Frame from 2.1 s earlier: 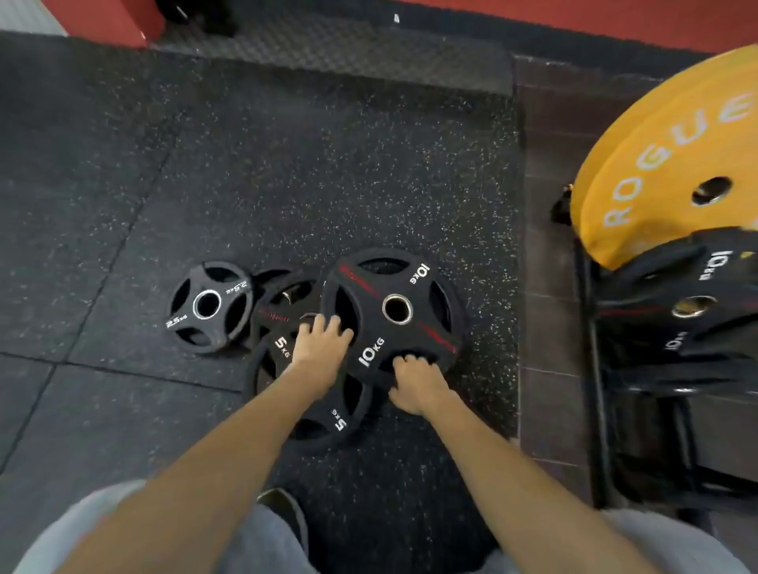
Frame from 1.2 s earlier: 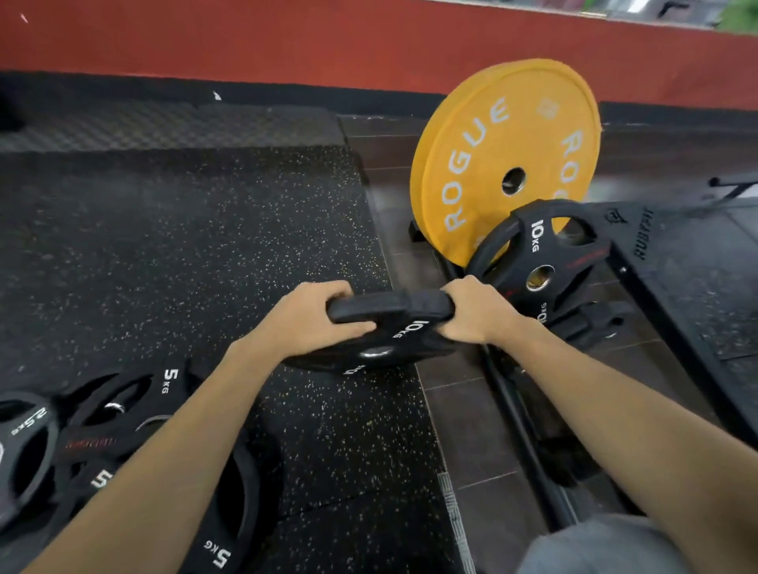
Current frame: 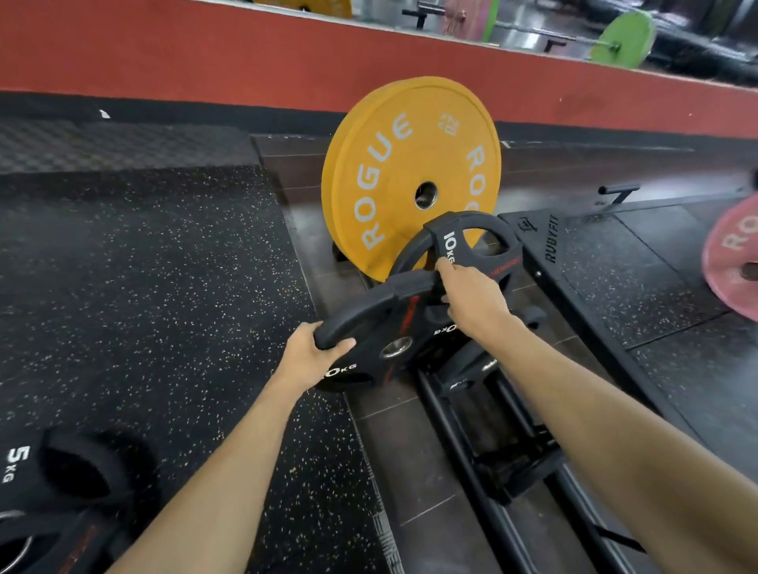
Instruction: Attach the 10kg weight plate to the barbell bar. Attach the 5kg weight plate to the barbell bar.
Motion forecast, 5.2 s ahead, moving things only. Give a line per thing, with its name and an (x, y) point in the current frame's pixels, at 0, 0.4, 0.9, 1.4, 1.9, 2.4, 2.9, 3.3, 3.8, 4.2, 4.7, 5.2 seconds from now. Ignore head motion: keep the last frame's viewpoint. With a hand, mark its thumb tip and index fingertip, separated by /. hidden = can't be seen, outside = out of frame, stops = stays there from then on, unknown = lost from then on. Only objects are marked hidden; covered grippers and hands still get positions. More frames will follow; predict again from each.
black 10kg weight plate: (394, 337) (452, 310) (459, 301) (468, 299) (460, 291) stops
black 5kg weight plate: (41, 550) (41, 550) (41, 550) (41, 550) (41, 550) (41, 550) outside outside (350, 446) (508, 395) (511, 385) (498, 396)
left hand: (355, 341)/(345, 334) (480, 284)/(476, 254) (413, 292)/(401, 257) (432, 297)/(419, 266) (377, 305)/(375, 282) outside/(1, 389) outside outside (362, 338)/(325, 340) (514, 348)/(473, 333) (508, 369)/(477, 362) (460, 349)/(432, 356)
right hand: (460, 298)/(445, 276) (489, 292)/(479, 245) (487, 255)/(499, 228) (482, 253)/(479, 225) (381, 268)/(377, 234) (55, 440)/(76, 396) (34, 543)/(63, 513) (115, 499)/(111, 480) (408, 341)/(410, 309) (551, 349)/(545, 322) (547, 351)/(546, 337) (494, 340)/(492, 329)

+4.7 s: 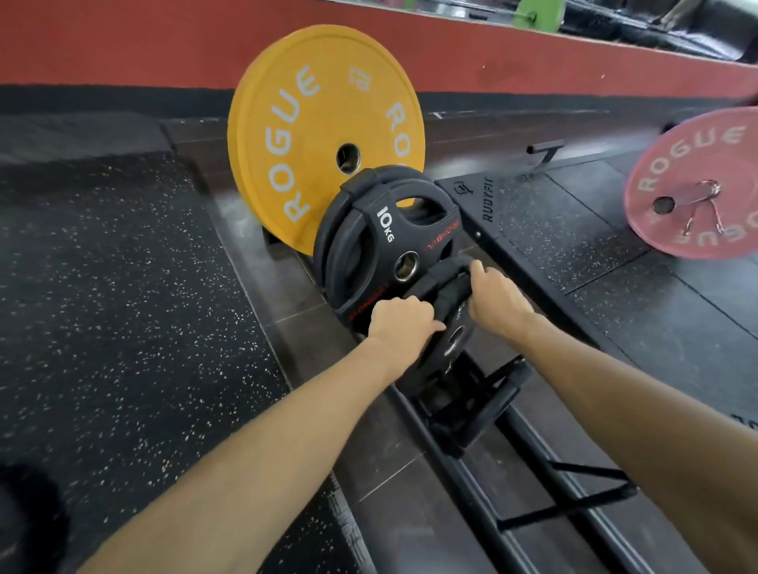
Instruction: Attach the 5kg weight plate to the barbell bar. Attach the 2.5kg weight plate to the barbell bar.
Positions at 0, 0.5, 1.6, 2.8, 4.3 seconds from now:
black 5kg weight plate: outside outside outside (407, 385) hidden
left hand: (443, 320)/(413, 319) (391, 306)/(364, 317) outside (355, 367)/(320, 382) outside
right hand: (481, 297)/(479, 284) (423, 290)/(421, 280) outside (454, 309)/(439, 307) outside

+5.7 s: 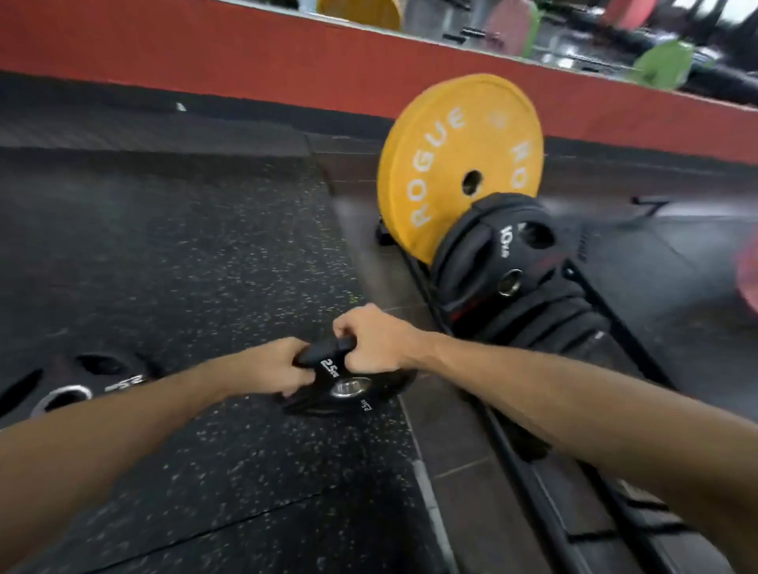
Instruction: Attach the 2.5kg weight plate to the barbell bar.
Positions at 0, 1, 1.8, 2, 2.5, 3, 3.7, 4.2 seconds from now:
black 2.5kg weight plate: (348, 381) (622, 444) (598, 447) (595, 448) (573, 459) stops
black 2.5kg weight plate: (62, 402) (62, 402) (62, 402) (62, 402) (62, 402) (62, 402) (120, 391) (382, 282)
left hand: (305, 381)/(304, 382) (586, 429)/(592, 431) (598, 419)/(584, 410) (599, 436)/(584, 405) (439, 312)/(425, 314) outside (53, 426)/(47, 419) (339, 230)/(327, 260)
right hand: (355, 360)/(357, 352) (655, 436)/(665, 432) (617, 444)/(609, 442) (626, 439)/(612, 441) (450, 312)/(458, 319) (89, 373)/(105, 359) (175, 368)/(175, 344) (433, 275)/(440, 251)

